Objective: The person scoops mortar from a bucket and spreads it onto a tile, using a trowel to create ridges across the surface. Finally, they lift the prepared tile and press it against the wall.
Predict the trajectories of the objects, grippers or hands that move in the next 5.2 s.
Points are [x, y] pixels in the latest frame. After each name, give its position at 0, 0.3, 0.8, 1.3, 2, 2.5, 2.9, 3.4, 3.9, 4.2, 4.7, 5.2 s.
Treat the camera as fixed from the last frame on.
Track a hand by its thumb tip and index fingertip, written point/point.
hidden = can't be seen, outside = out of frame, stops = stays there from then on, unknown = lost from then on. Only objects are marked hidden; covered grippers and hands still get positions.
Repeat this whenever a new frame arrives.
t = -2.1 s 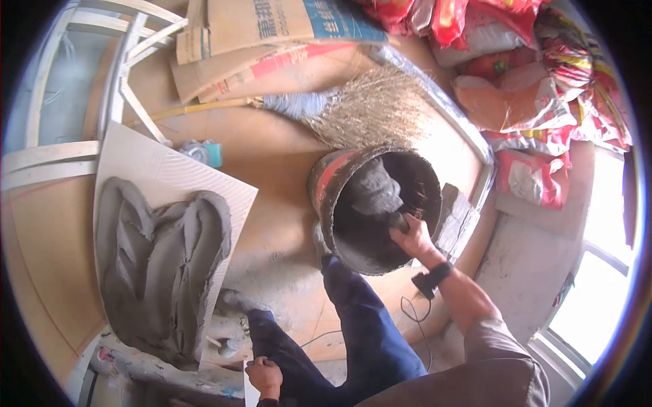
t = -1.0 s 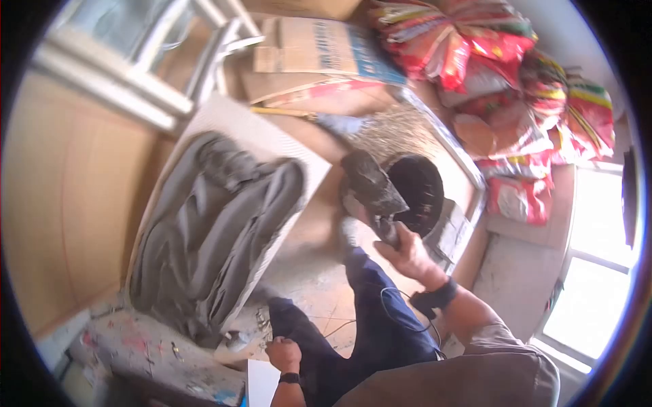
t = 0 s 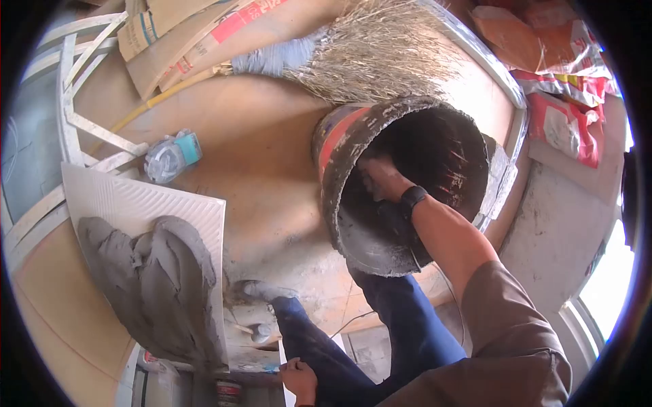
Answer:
metal trowel: [367, 179] [393, 179] [278, 352] [141, 349] [76, 238] [111, 292] [142, 258] [205, 280] [220, 266] [293, 235] [273, 331] [251, 347]
left hand: [299, 364]/[300, 360] [298, 367]/[297, 363] [284, 374]/[283, 369] [267, 382]/[269, 377] [282, 374]/[284, 369] [283, 372]/[284, 368] [274, 376]/[276, 371] [271, 374]/[272, 369] [271, 374]/[273, 370] [272, 376]/[273, 373] [277, 377]/[277, 373] [290, 380]/[290, 376]
right hand: [359, 164]/[362, 171] [387, 191]/[390, 195] [291, 382]/[292, 363] [178, 381]/[180, 366] [86, 259]/[87, 231] [126, 317]/[146, 310] [163, 294]/[183, 270] [227, 316]/[268, 303] [262, 313]/[274, 294] [310, 279]/[324, 266] [294, 339]/[293, 331] [274, 359]/[269, 352]

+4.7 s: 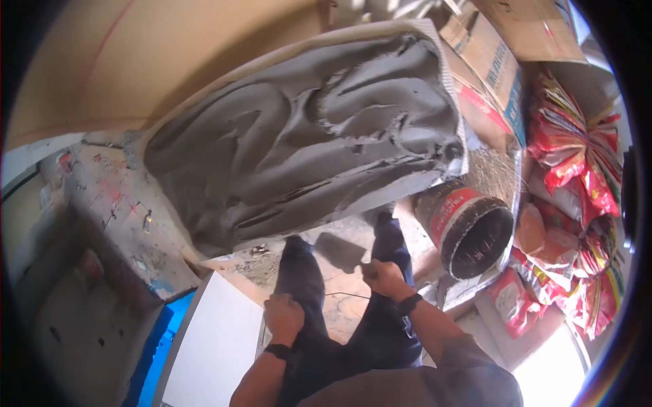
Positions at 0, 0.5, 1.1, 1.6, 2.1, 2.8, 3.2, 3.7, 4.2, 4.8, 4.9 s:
metal trowel: [344, 254] [293, 255] [240, 265] [385, 195] [433, 207] [356, 132] [434, 68] [362, 94] [369, 138] [208, 225] [224, 227]
left hand: [292, 300]/[288, 297] [293, 312]/[290, 309] [284, 315]/[283, 312] [288, 306]/[288, 302] [300, 293]/[297, 290] [301, 290]/[297, 285] [300, 292]/[297, 289] [295, 298]/[293, 293] [287, 303]/[287, 300] [278, 312]/[280, 308] [277, 311]/[280, 306]
right hand: [366, 271]/[371, 264] [314, 280]/[319, 270] [264, 285]/[267, 275] [383, 231]/[392, 227] [423, 247]/[430, 238] [371, 174]/[389, 172] [439, 77]/[447, 97] [383, 115]/[375, 144] [381, 178]/[393, 177] [226, 240]/[240, 251] [238, 246]/[257, 240]

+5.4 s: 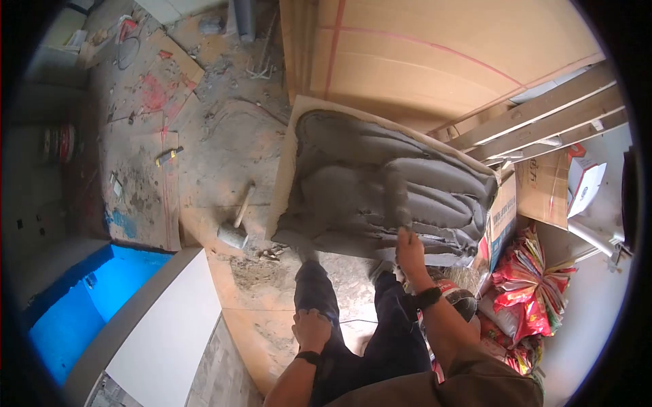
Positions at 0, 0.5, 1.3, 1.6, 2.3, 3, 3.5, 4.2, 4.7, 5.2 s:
metal trowel: [397, 203] [337, 221] [316, 140] [310, 214] [387, 159] [451, 191] [461, 219] [457, 269] [369, 258] [414, 231]
left hand: [321, 316]/[317, 313] [319, 316]/[315, 313] [318, 316]/[315, 314] [319, 315]/[316, 313] [325, 316]/[320, 313] [330, 314]/[323, 311] [335, 312]/[329, 309] [339, 313]/[333, 310] [331, 316]/[323, 313] [311, 312]/[308, 309]
right hand: [395, 230]/[396, 235] [351, 238]/[363, 232] [329, 158]/[330, 178] [325, 235]/[330, 248] [390, 184]/[399, 189] [455, 218]/[457, 222] [464, 241]/[463, 246] [459, 285]/[448, 294] [374, 281]/[363, 295] [405, 258]/[411, 261]

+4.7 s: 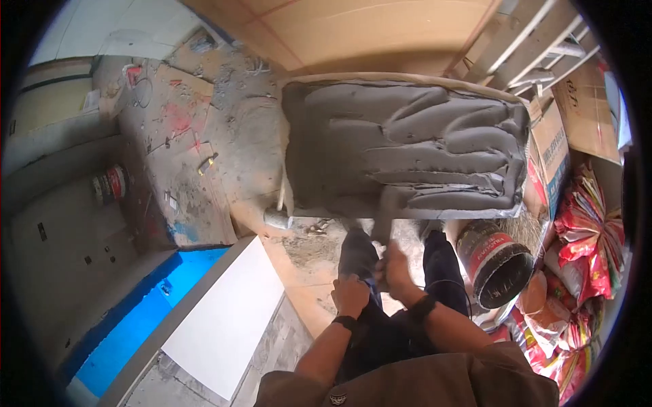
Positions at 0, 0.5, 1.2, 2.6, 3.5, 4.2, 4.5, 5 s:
metal trowel: [384, 219] [424, 183] [473, 124] [317, 148] [447, 155] [474, 193] [516, 203] [363, 209]
left hand: [361, 283]/[355, 280] [339, 280]/[338, 277] [351, 288]/[350, 286] [345, 284]/[343, 281] [352, 289]/[350, 286] [354, 286]/[352, 283] [355, 287]/[353, 284] [350, 283]/[347, 280]
right hand: [392, 242]/[382, 259] [417, 214]/[429, 217] [477, 154]/[481, 155] [326, 176]/[338, 175] [456, 173]/[443, 189] [474, 218]/[482, 222] [521, 218]/[509, 230] [375, 235]/[375, 245]

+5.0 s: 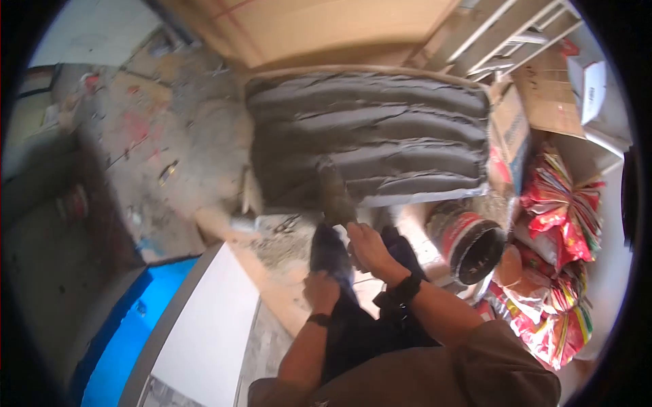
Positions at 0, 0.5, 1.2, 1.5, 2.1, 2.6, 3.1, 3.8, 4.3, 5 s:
metal trowel: [336, 199] [404, 197] [414, 201] [316, 147] [285, 219] [320, 124] [372, 107] [431, 101] [441, 183] [491, 173]
left hand: [329, 277]/[326, 275] [331, 281]/[329, 278] [343, 277]/[339, 275] [334, 279]/[330, 276] [318, 277]/[319, 275] [325, 277]/[324, 276] [335, 278]/[331, 276] [342, 280]/[338, 278] [349, 276]/[343, 275] [352, 276]/[346, 275]
right hand: [352, 223]/[352, 234] [412, 232]/[420, 225] [429, 217]/[419, 232] [344, 156]/[343, 184] [302, 232]/[314, 252] [340, 145]/[346, 165] [391, 130]/[393, 157] [447, 114]/[443, 136] [460, 205]/[454, 220] [497, 194]/[493, 200]

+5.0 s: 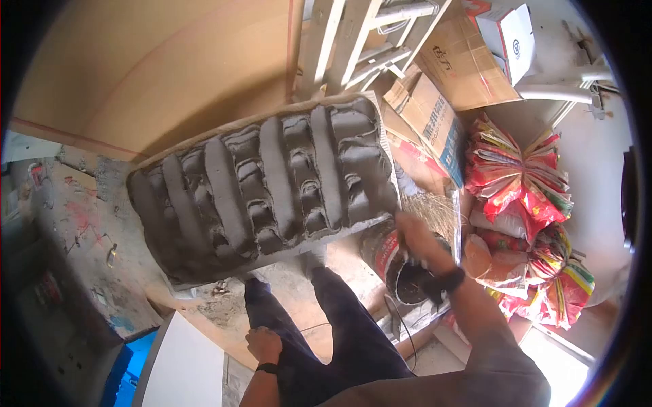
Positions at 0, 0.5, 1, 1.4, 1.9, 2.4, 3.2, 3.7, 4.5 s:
metal trowel: [385, 195] [385, 224] [380, 261] [206, 244] [166, 271] [323, 267] [415, 309] [421, 301] [399, 300]
left hand: [269, 332]/[266, 331] [268, 331]/[266, 329] [268, 335]/[265, 335] [252, 335]/[251, 333] [234, 333]/[237, 331] [253, 340]/[253, 338] [207, 327]/[209, 327] [194, 331]/[196, 330] [151, 296]/[156, 293]
right hand: [396, 219]/[398, 224] [394, 247]/[395, 245] [389, 284]/[393, 281] [249, 269]/[255, 262] [194, 295]/[198, 288] [329, 306]/[328, 302] [390, 316]/[396, 310] [419, 317]/[412, 319] [395, 309]/[402, 307]

